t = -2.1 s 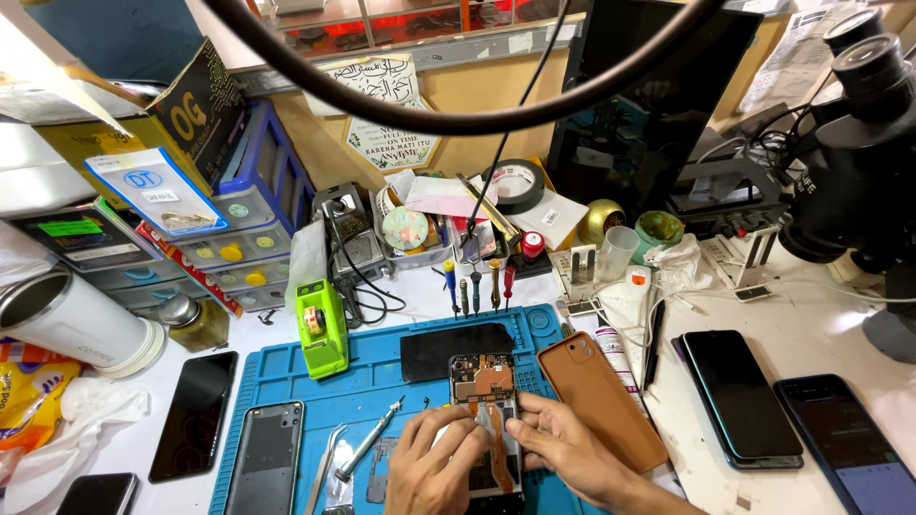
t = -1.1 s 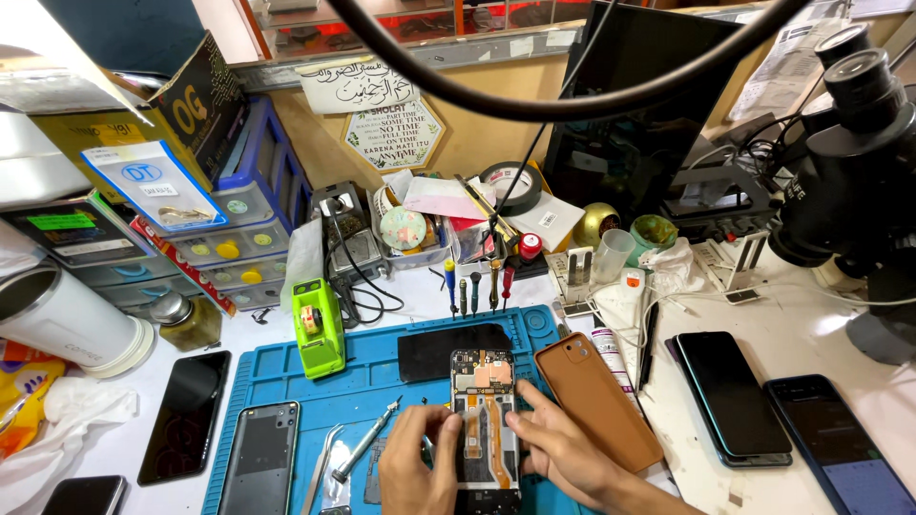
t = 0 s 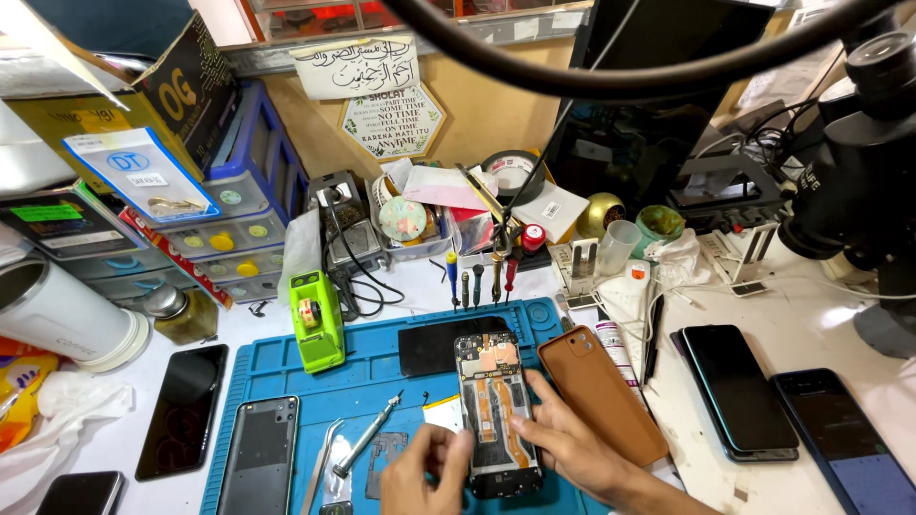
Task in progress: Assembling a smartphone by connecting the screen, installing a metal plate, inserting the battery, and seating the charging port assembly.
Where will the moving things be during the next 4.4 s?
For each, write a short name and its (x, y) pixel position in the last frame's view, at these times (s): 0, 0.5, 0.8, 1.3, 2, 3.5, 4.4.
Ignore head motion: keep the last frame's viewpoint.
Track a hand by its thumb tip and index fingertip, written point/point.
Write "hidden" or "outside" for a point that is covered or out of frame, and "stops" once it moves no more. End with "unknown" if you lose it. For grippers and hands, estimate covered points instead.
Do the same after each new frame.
opened phone chassis with orange flex cables: (497, 415) (534, 452) (551, 456) (500, 449) (489, 448) (487, 445) (488, 433)
silver precision screwdriver: (366, 436) (366, 436) (366, 436) (366, 436) (361, 416) hidden hidden
white phone battery with yellow edges: (444, 416) (444, 416) (450, 428) (422, 433) stops
left hand: (466, 434)/(459, 456) (501, 471)/(483, 488) (497, 471)/(487, 434) (456, 479)/(455, 449) (364, 430)/(351, 435) outside/(437, 495) (527, 493)/(505, 494)
right hand: (512, 417)/(510, 369) (550, 469)/(553, 420) (567, 478)/(576, 428) (520, 466)/(528, 416) (515, 462)/(517, 423) outside/(506, 489) (518, 509)/(516, 490)

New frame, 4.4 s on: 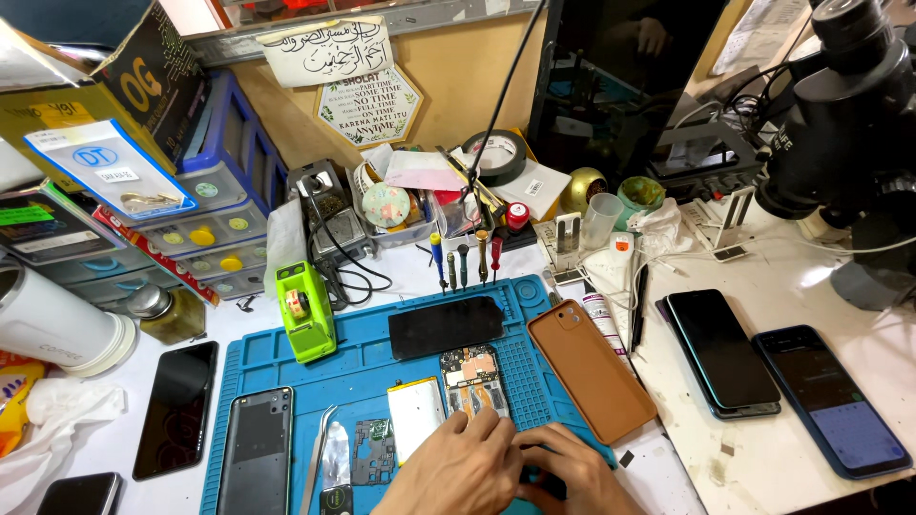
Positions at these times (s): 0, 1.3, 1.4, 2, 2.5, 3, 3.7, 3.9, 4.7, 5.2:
left hand: (519, 459)/(498, 462) (508, 468)/(514, 444) (506, 462)/(505, 442) (498, 462)/(497, 446) (488, 464)/(467, 444) (457, 482)/(443, 472) (461, 471)/(449, 463) (470, 464)/(452, 462) (541, 457)/(522, 469) (532, 445)/(526, 433)
right hand: (511, 475)/(508, 457) (520, 473)/(524, 465) (520, 475)/(521, 468) (519, 480)/(514, 443) (519, 483)/(514, 443) (504, 474)/(500, 458) (512, 485)/(508, 447) (517, 482)/(514, 453) (538, 470)/(526, 440) (528, 474)/(528, 447)

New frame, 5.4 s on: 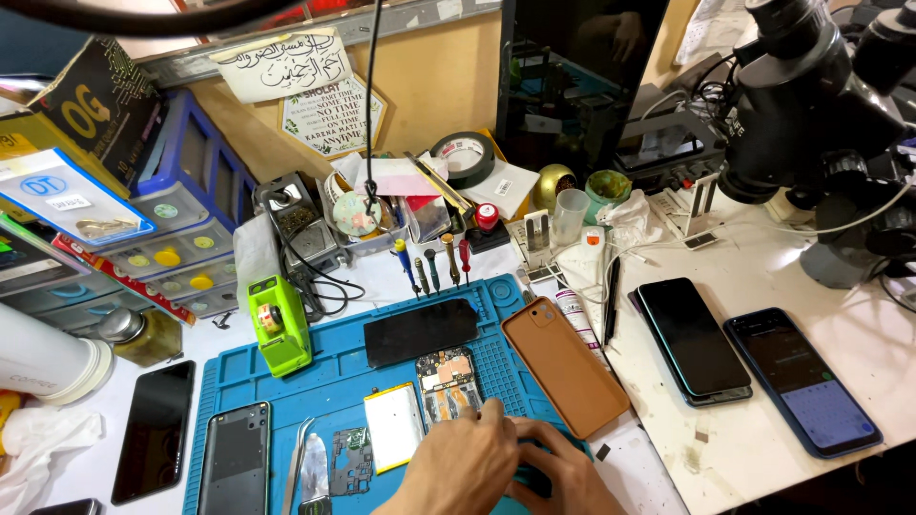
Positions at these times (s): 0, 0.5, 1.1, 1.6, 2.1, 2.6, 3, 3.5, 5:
opened phone chassis with orange flex cables: (454, 401) (453, 403) (452, 401) (453, 404) (454, 419) (450, 417) (447, 416) (452, 418) (450, 408)
left hand: (508, 452)/(512, 431) (509, 448)/(506, 434) (493, 450)/(496, 435) (494, 460)/(495, 438) (450, 476)/(437, 465) (462, 478)/(446, 465) (462, 478)/(445, 467) (450, 477)/(428, 473) (498, 470)/(495, 459)
right hand: (504, 476)/(503, 441) (504, 471)/(502, 439) (496, 476)/(500, 453) (493, 477)/(500, 451) (500, 467)/(498, 458) (501, 458)/(501, 464) (486, 474)/(488, 465) (491, 484)/(486, 448) (495, 476)/(492, 453)

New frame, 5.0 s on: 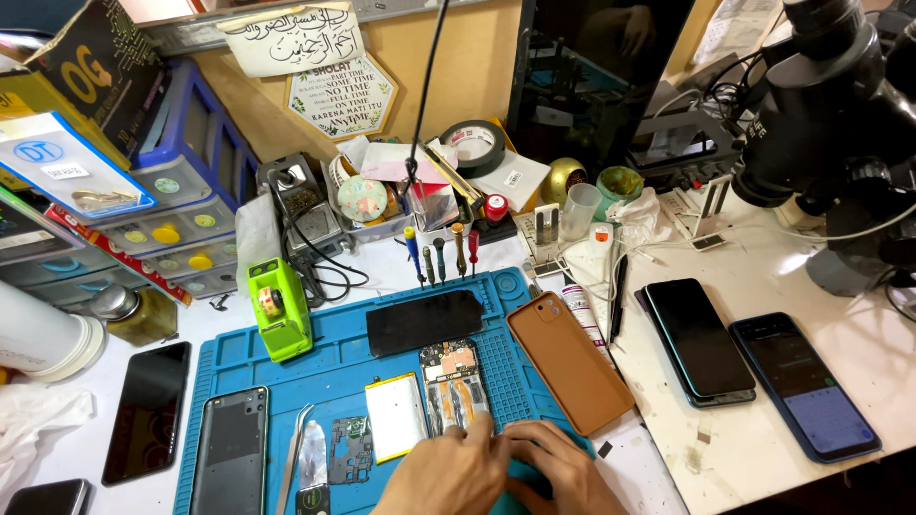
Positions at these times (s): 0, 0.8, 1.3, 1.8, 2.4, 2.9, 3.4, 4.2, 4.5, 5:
silver precision screwdriver: hidden hidden (457, 455) (461, 468) (460, 471) (441, 479) hidden hidden hidden hidden
left hand: (501, 464)/(498, 453) (496, 467)/(496, 452) (460, 451)/(432, 448) (451, 479)/(437, 461) (451, 479)/(437, 462) (433, 485)/(410, 475) (490, 476)/(472, 489) (495, 477)/(485, 469) (502, 483)/(487, 474) (490, 476)/(481, 466)

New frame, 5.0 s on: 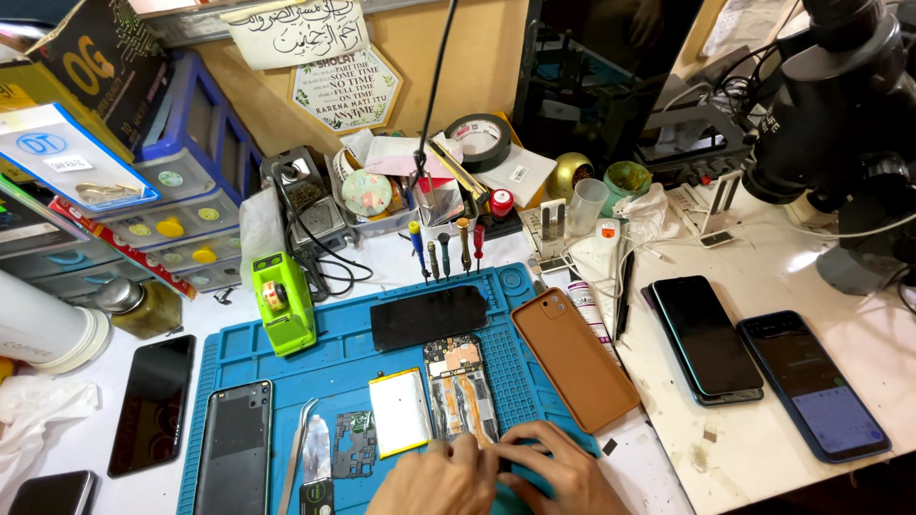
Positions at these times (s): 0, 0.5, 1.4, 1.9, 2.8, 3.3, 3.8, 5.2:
silver precision screwdriver: hidden hidden (447, 463) (444, 464) (421, 477) hidden hidden hidden
left hand: (493, 472)/(484, 462) (485, 470)/(481, 459) (439, 469)/(428, 458) (437, 469)/(425, 457) (415, 485)/(396, 469) (435, 468)/(423, 468) (432, 467)/(422, 468) (452, 467)/(436, 467)
right hand: (504, 470)/(497, 449) (501, 469)/(495, 450) (485, 467)/(487, 459) (481, 463)/(460, 438) (485, 476)/(481, 447) stops

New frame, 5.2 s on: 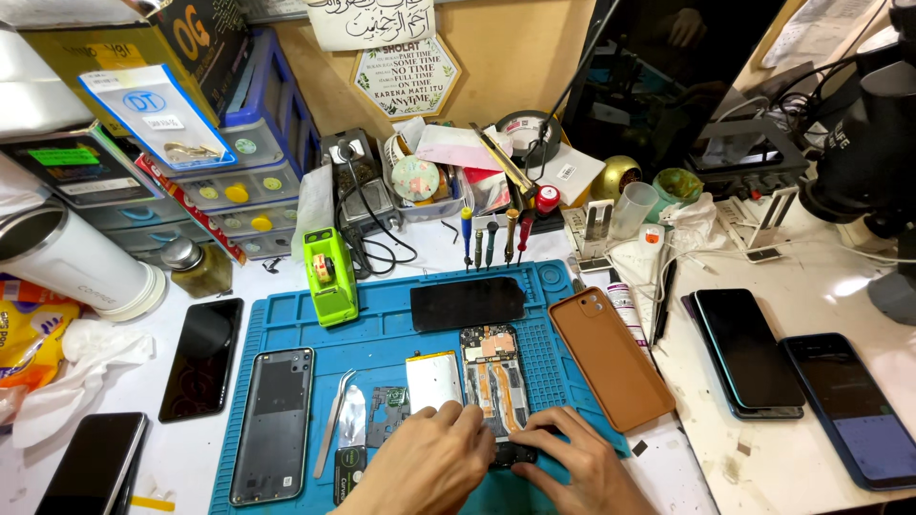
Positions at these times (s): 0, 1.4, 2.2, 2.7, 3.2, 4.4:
silver precision screwdriver: hidden hidden (461, 431) (450, 461) (436, 449) hidden
left hand: (484, 448)/(467, 447) (485, 459)/(500, 434) (440, 433)/(432, 428) (441, 469)/(433, 453) (422, 464)/(414, 449) (471, 463)/(458, 456)

